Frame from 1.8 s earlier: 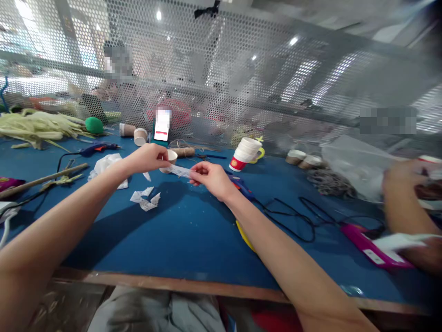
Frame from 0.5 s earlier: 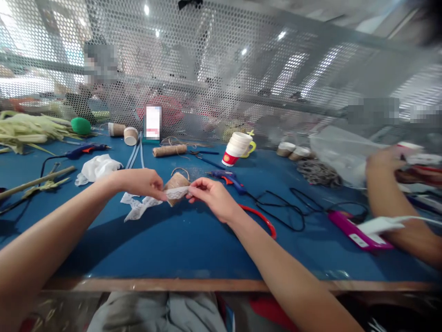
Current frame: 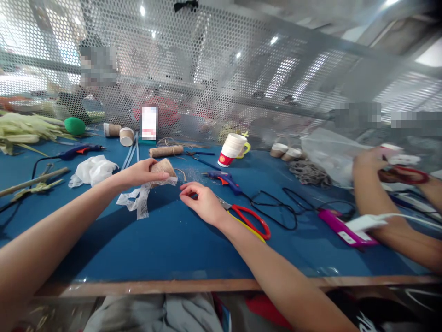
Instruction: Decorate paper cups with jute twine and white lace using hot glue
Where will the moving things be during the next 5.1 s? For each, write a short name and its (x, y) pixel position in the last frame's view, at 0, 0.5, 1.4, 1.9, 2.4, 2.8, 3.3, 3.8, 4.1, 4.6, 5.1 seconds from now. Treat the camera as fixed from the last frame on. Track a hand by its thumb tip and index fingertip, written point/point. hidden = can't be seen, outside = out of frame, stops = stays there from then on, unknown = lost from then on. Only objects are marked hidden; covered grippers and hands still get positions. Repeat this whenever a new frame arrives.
jute-wrapped paper cup: (164, 171) (169, 177) (164, 173) (167, 180) stops
white lace strip: (146, 187) (149, 193) (154, 195) stops
blue hot glue gun: (225, 181) (225, 181) (223, 172) (222, 167) (218, 181) stops
left hand: (170, 176)/(163, 169) (175, 176)/(175, 178) (165, 157)/(169, 165) (171, 165)/(171, 172) (167, 161)/(165, 175) stops
right hand: (181, 197)/(183, 198) (180, 185)/(186, 184) unknown

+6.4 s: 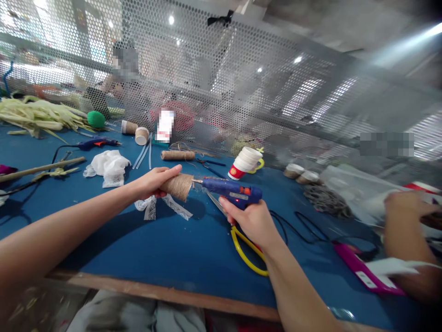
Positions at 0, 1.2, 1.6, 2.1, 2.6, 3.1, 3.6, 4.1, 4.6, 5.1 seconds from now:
blue hot glue gun: (234, 192) (237, 191) (239, 193) (237, 194) (234, 196) (240, 194) (243, 195) (246, 193) (245, 194) (240, 197)

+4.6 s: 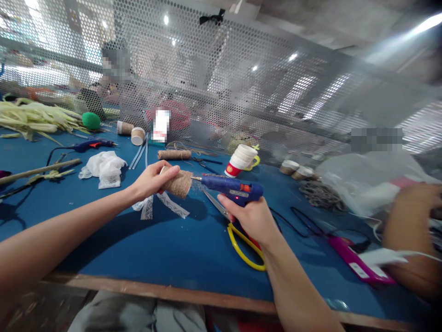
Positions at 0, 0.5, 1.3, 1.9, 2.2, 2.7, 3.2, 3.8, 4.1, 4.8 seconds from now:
jute-wrapped paper cup: (178, 184) (177, 184) (176, 183) (175, 173) (179, 174) (181, 181) (178, 185) stops
white lace strip: (161, 197) (161, 197) (161, 197) (161, 197) (161, 197) (161, 197) (166, 201) (166, 209) (166, 208) (167, 199)
blue hot glue gun: (235, 189) (229, 193) (228, 193) (237, 174) (235, 176) (222, 186) stops
left hand: (180, 167)/(173, 176) (179, 164)/(178, 177) (179, 163)/(178, 178) (177, 167)/(171, 170) (179, 172)/(177, 175) (182, 193)/(178, 178) (171, 204)/(164, 193) (169, 213)/(163, 203) (171, 209)/(163, 198) (172, 210)/(181, 199)
right hand: (218, 196)/(225, 207) (213, 199)/(224, 213) (212, 199)/(213, 205) (228, 181)/(230, 182) (222, 176)/(228, 182) (221, 187)/(226, 194) (185, 211)/(186, 208) (179, 218)/(175, 205) (182, 221)/(176, 212) (186, 214)/(186, 210)

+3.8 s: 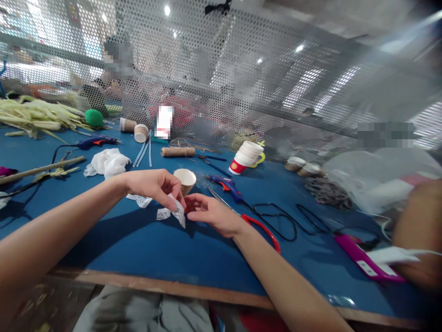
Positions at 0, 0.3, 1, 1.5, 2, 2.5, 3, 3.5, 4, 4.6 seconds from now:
jute-wrapped paper cup: (184, 182) (184, 182) (184, 182) (184, 182) (184, 182) (184, 182) (184, 182) (184, 182) (183, 188) (184, 192)
white lace strip: (175, 208) (175, 207) (176, 199) (182, 199) (176, 193) (174, 189) (174, 188) (174, 188) (174, 188) (177, 189)
left hand: (176, 212)/(169, 201) (178, 208)/(169, 197) (179, 209)/(188, 198) (185, 202)/(181, 203) (175, 195)/(171, 196) (172, 189)/(167, 192) (172, 186)/(166, 187) (173, 187)/(165, 187) (174, 188)/(162, 188) (176, 190)/(163, 188)
right hand: (186, 217)/(181, 203) (189, 220)/(182, 210) (193, 213)/(193, 208) (193, 215)/(190, 201) (191, 193)/(191, 196) (190, 189)/(193, 192) (190, 188)/(192, 191) (190, 188)/(193, 192) (190, 189)/(194, 194) (193, 189)/(197, 193)

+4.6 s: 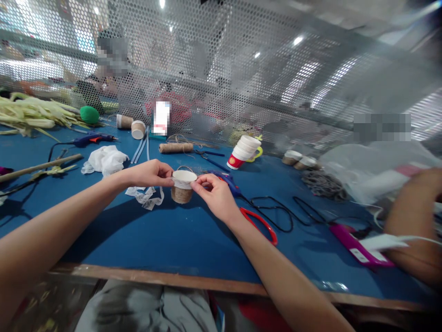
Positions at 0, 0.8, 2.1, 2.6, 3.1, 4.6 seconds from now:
jute-wrapped paper cup: (183, 186) (185, 191) (192, 194) (194, 195) stops
white lace strip: (175, 183) (180, 181) (186, 184) (187, 184) (190, 183) (191, 183)
left hand: (174, 184)/(162, 183) (177, 186)/(170, 186) (185, 187)/(176, 192) (183, 184)/(176, 191) (185, 181)/(178, 188) (184, 182)/(185, 175)
right hand: (191, 183)/(196, 187) (196, 180)/(200, 185) (190, 190)/(201, 173) (197, 188)/(201, 174) (200, 188)/(201, 175) (201, 188)/(202, 175)

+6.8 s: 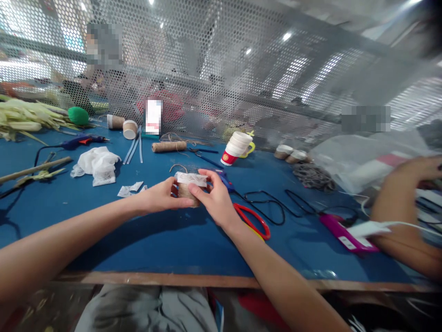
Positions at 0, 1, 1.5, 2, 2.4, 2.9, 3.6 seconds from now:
jute-wrapped paper cup: (189, 189) (190, 192) (187, 187) (185, 189) (185, 180) (181, 176) (184, 176)
white lace strip: (191, 179) (193, 181) (191, 180) (192, 182) (191, 175) (176, 178) (188, 197)
left hand: (194, 202)/(187, 188) (195, 203)/(191, 187) (191, 205)/(183, 183) (191, 206)/(182, 183) (179, 190)/(185, 172) (183, 190)/(181, 169) (190, 190)/(186, 165)
right hand: (188, 184)/(198, 172) (208, 176)/(199, 182) (197, 184)/(198, 189) (194, 184)/(196, 189) (190, 184)/(193, 166) (188, 185)/(181, 186) (195, 182)/(198, 180)

